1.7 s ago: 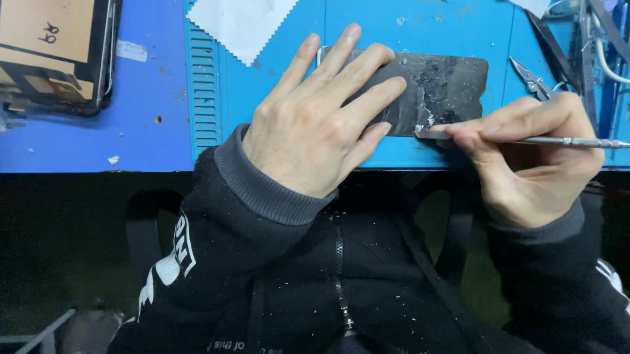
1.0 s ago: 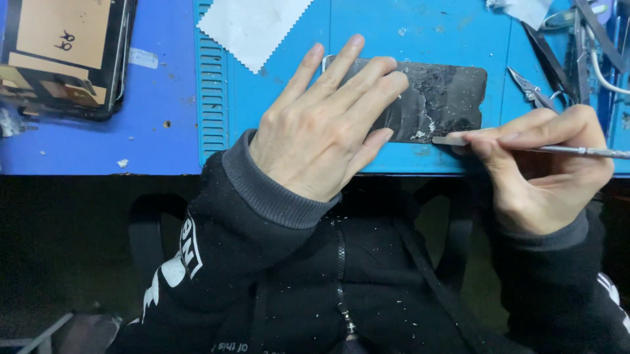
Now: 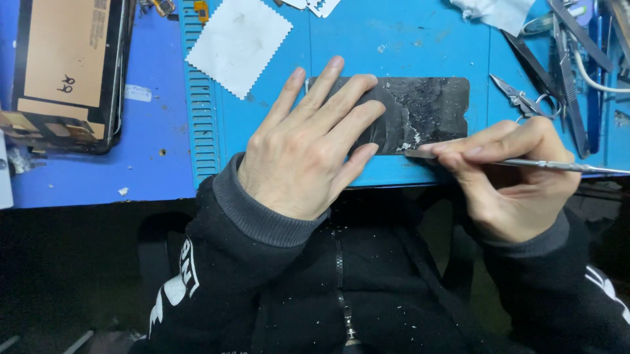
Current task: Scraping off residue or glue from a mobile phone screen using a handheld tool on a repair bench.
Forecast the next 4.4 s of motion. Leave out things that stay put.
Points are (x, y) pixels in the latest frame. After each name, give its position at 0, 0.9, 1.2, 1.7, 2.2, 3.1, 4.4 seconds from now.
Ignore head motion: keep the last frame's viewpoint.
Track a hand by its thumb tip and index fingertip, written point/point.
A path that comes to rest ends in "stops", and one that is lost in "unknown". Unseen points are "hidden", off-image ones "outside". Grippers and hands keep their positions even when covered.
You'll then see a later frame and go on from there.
right hand: (450, 150)/(483, 148) (448, 150)/(480, 147) (447, 151)/(479, 148) (455, 152)/(488, 149) (441, 161)/(471, 162) stops

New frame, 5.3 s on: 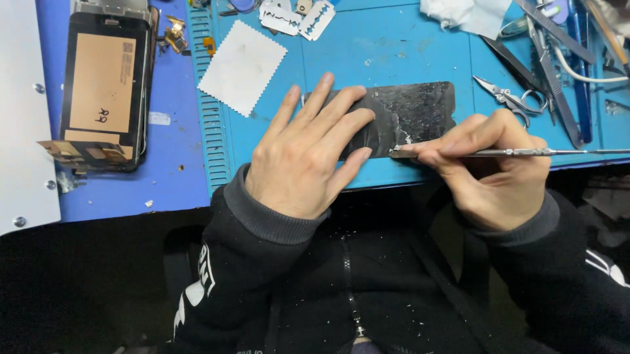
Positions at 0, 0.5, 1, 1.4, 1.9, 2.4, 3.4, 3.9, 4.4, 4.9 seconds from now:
right hand: (434, 149)/(460, 146) (445, 147)/(471, 141) (441, 151)/(468, 144) (445, 149)/(472, 143) (444, 148)/(471, 148) (443, 147)/(473, 142) (438, 147)/(467, 142) (449, 151)/(478, 152) (447, 150)/(467, 148) (437, 151)/(459, 146)

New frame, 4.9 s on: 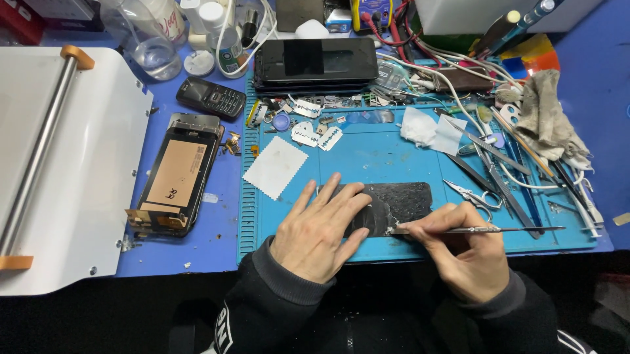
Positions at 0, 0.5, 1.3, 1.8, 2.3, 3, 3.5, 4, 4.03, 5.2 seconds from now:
right hand: (420, 232)/(435, 229) (426, 233)/(441, 233) (432, 224)/(453, 220) (437, 228)/(456, 220) (425, 220)/(446, 217) stops

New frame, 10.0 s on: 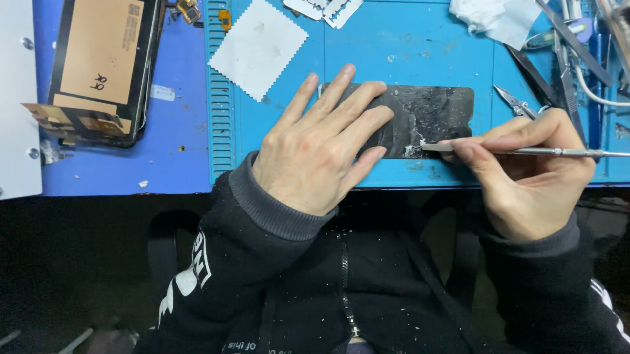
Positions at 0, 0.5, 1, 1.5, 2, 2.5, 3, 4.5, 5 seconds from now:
right hand: (467, 136)/(506, 139) (463, 141)/(497, 143) (459, 141)/(494, 141) (459, 138)/(490, 139) (477, 134)/(516, 137) (468, 135)/(504, 140) (468, 141)/(500, 142) (458, 138)/(492, 140) (463, 142)/(493, 149)

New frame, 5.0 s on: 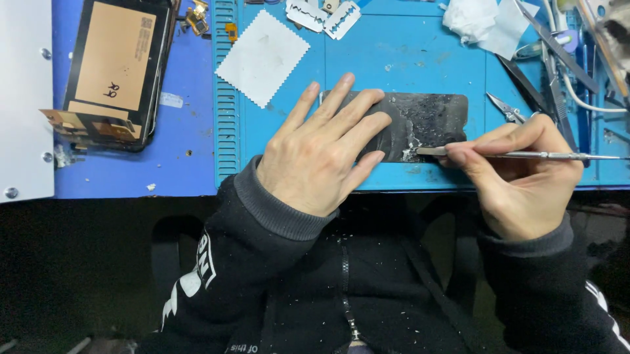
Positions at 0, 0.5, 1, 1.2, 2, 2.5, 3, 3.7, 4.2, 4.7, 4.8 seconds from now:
right hand: (458, 146)/(488, 153) (456, 154)/(483, 156) (451, 153)/(472, 154) (450, 151)/(474, 154) (456, 146)/(488, 158) (459, 146)/(489, 153) (452, 142)/(481, 146) (457, 144)/(490, 151) (455, 145)/(487, 149) (455, 141)/(486, 143) (460, 146)/(489, 151)

